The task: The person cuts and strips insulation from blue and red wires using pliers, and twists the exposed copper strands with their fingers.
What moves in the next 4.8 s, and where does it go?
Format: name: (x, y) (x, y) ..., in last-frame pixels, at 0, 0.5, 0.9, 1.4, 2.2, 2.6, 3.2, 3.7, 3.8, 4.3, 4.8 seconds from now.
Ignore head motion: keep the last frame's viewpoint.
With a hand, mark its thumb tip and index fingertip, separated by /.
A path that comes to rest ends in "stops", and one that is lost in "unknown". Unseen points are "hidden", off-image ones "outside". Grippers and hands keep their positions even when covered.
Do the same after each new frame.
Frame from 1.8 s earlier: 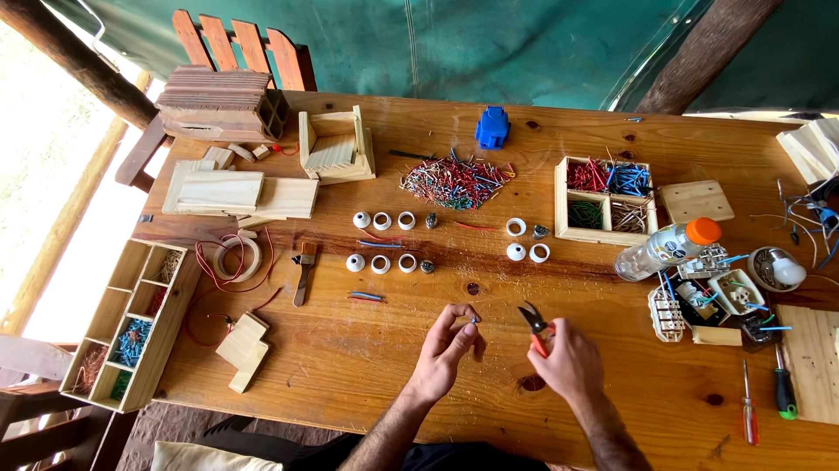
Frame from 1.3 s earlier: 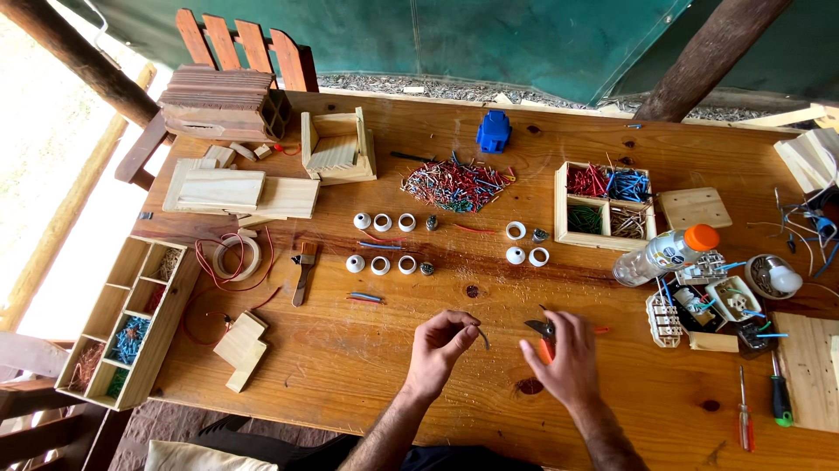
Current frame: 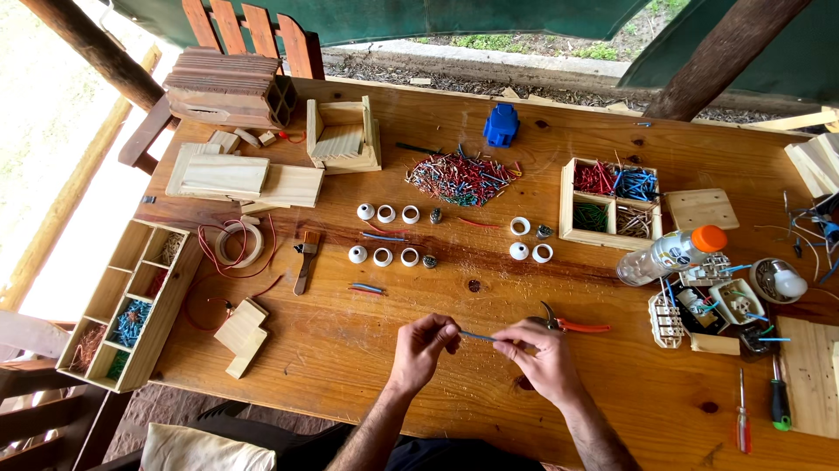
short blue wire: (477, 336) (470, 352) (467, 356) (472, 349) (473, 346) (476, 342) (478, 340) (476, 343) (476, 342) (476, 339) (480, 337)
left hand: (455, 327)/(456, 334) (463, 356)/(466, 349) (457, 360)/(456, 360) (450, 345)/(452, 349) (446, 340)/(445, 347) (450, 339)/(450, 344) (453, 340)/(453, 344) (451, 339)/(450, 337) (451, 339)/(449, 338) (446, 336)/(446, 331) (463, 343)/(458, 340)
right hand: (496, 347)/(494, 338) (476, 359)/(475, 352) (476, 363)/(475, 356) (488, 356)/(490, 352) (495, 355)/(493, 349) (499, 351)/(499, 346) (501, 347)/(501, 341) (497, 349)/(497, 345) (496, 348)/(495, 345) (497, 342)/(496, 339) (495, 352)/(497, 330)

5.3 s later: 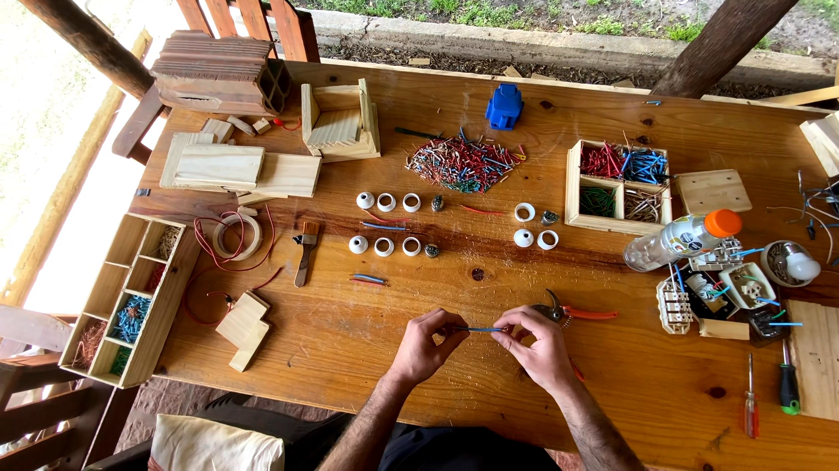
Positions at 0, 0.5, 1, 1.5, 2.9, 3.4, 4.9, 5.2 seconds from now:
short blue wire: (482, 330) (483, 331) (487, 286) (481, 239) (478, 228) stops
short red wire: (481, 211) (481, 211) (481, 211) (481, 211) (481, 291) (477, 313) (492, 300) (489, 300)
left hand: (468, 335)/(465, 328) (469, 332)/(461, 331) (475, 284)/(473, 282) (471, 229)/(467, 235) (477, 291)/(470, 288) (475, 324)/(476, 310) (445, 285)/(449, 278) (461, 297)/(461, 298)
right hand: (493, 334)/(495, 330) (489, 337)/(496, 333) (496, 290)/(496, 287) (494, 239)/(496, 239) (490, 298)/(490, 289) (492, 321)/(492, 308) (526, 314)/(517, 314) (518, 310)/(513, 308)

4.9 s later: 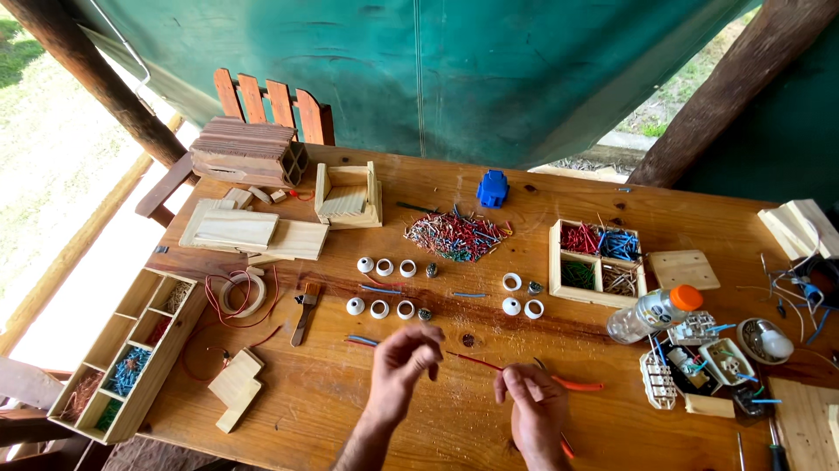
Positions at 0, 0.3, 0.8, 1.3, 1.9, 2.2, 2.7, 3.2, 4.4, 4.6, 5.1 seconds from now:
short red wire: (477, 361) (475, 361) (467, 369) (446, 372) (453, 368) (467, 369) (465, 365) (471, 368) (455, 364) (463, 358) (469, 346)
left hand: (434, 344)/(437, 337) (448, 356)/(448, 357) (448, 358)/(442, 362) (443, 364)/(441, 366) (449, 352)/(446, 361) (400, 309)/(402, 319) (465, 351)/(463, 354) (469, 363)/(464, 362) (440, 345)/(433, 356) (441, 347)/(435, 354) (441, 342)/(440, 352)
right hand: (510, 376)/(502, 376) (503, 372)/(498, 371) (489, 371)/(482, 379) (447, 382)/(442, 380) (454, 374)/(453, 382) (469, 377)/(466, 386) (469, 370)/(458, 373) (464, 373)/(474, 375) (470, 387)/(471, 383) (485, 375)/(485, 366) (493, 357)/(493, 353)

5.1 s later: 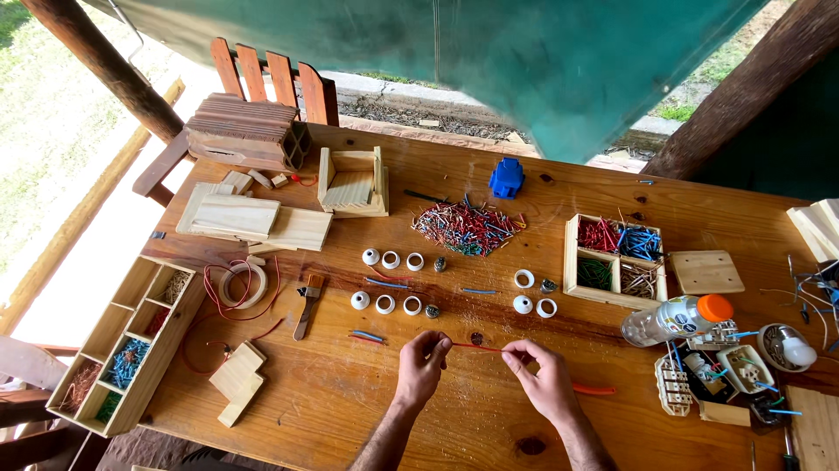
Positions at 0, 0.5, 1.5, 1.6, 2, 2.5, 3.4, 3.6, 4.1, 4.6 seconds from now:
short red wire: (478, 347) (476, 344) (475, 284) stops
short red wire: (385, 276) (385, 276) (385, 276) (385, 276) (385, 276) (385, 276) (385, 276) (382, 279) (379, 363) (460, 415)
left hand: (450, 341)/(448, 351) (448, 340)/(446, 347) (479, 281)/(475, 284) (478, 286)/(477, 284) (474, 283)/(473, 281) (441, 363)/(441, 359) (392, 387)/(386, 395) (389, 388)/(383, 397) (367, 374)/(362, 349) (458, 411)/(457, 407)
right hand: (503, 359)/(503, 354) (496, 356)/(497, 349) (520, 396)/(520, 389) (518, 396)/(519, 389) (519, 392)/(519, 386) (481, 372)/(480, 370) (403, 285)/(404, 280) (403, 282)/(406, 280) (399, 360)/(401, 352) (468, 405)/(464, 401)

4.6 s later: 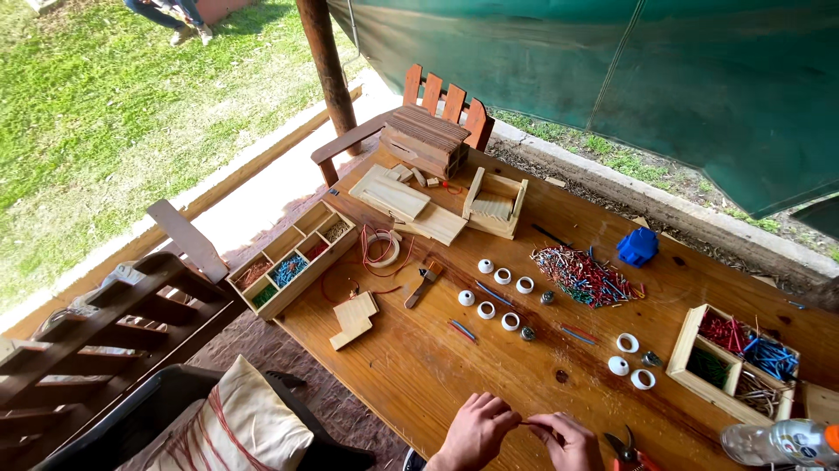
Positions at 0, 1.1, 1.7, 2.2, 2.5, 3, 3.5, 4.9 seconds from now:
orange-handled cutting pliers: (629, 457) (629, 457) (629, 457) (629, 457) (629, 457) (629, 457) (629, 457) (610, 432)
short red wire: (527, 421) (509, 390) (503, 391) (508, 401) (526, 401) (526, 379) (520, 372) (527, 375)
left hand: (521, 423)/(520, 420) (498, 392)/(498, 393) (498, 393)/(498, 393) (501, 401)/(502, 398) (516, 406)/(517, 404) (508, 380)/(507, 380) (495, 361)/(495, 356) (530, 366)/(529, 365)
right hand: (528, 425)/(526, 419) (524, 395)/(522, 389) (511, 394)/(507, 389) (527, 397)/(522, 395) (547, 397)/(539, 400) (547, 383)/(542, 381) (546, 380)/(542, 377) (597, 455)/(613, 445)

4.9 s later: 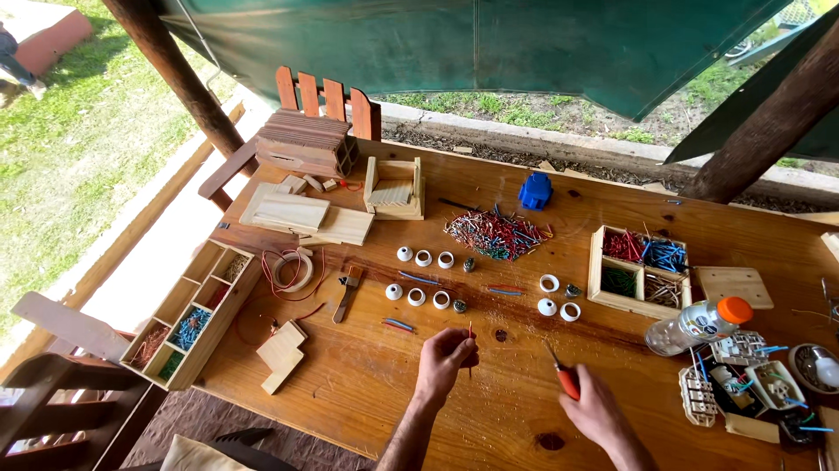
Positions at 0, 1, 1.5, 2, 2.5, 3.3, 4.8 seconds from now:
orange-handled cutting pliers: (562, 372) (491, 372) (487, 381) (511, 382) (514, 366) (493, 372) (493, 375)
short red wire: (471, 351) (461, 371) (457, 371) (472, 366) (487, 375) (463, 348) (467, 354)
left hand: (473, 340)/(473, 339) (436, 344)/(438, 350) (431, 337)/(433, 344) (401, 328)/(410, 332) (472, 382)/(474, 379) (463, 356)/(464, 353) (471, 352)/(471, 363)
right hand: (559, 396)/(570, 381) (469, 385)/(475, 382) (466, 386)/(469, 390) (493, 392)/(494, 395) (498, 383)/(502, 390) (492, 387)/(490, 378) (486, 388)/(489, 376)

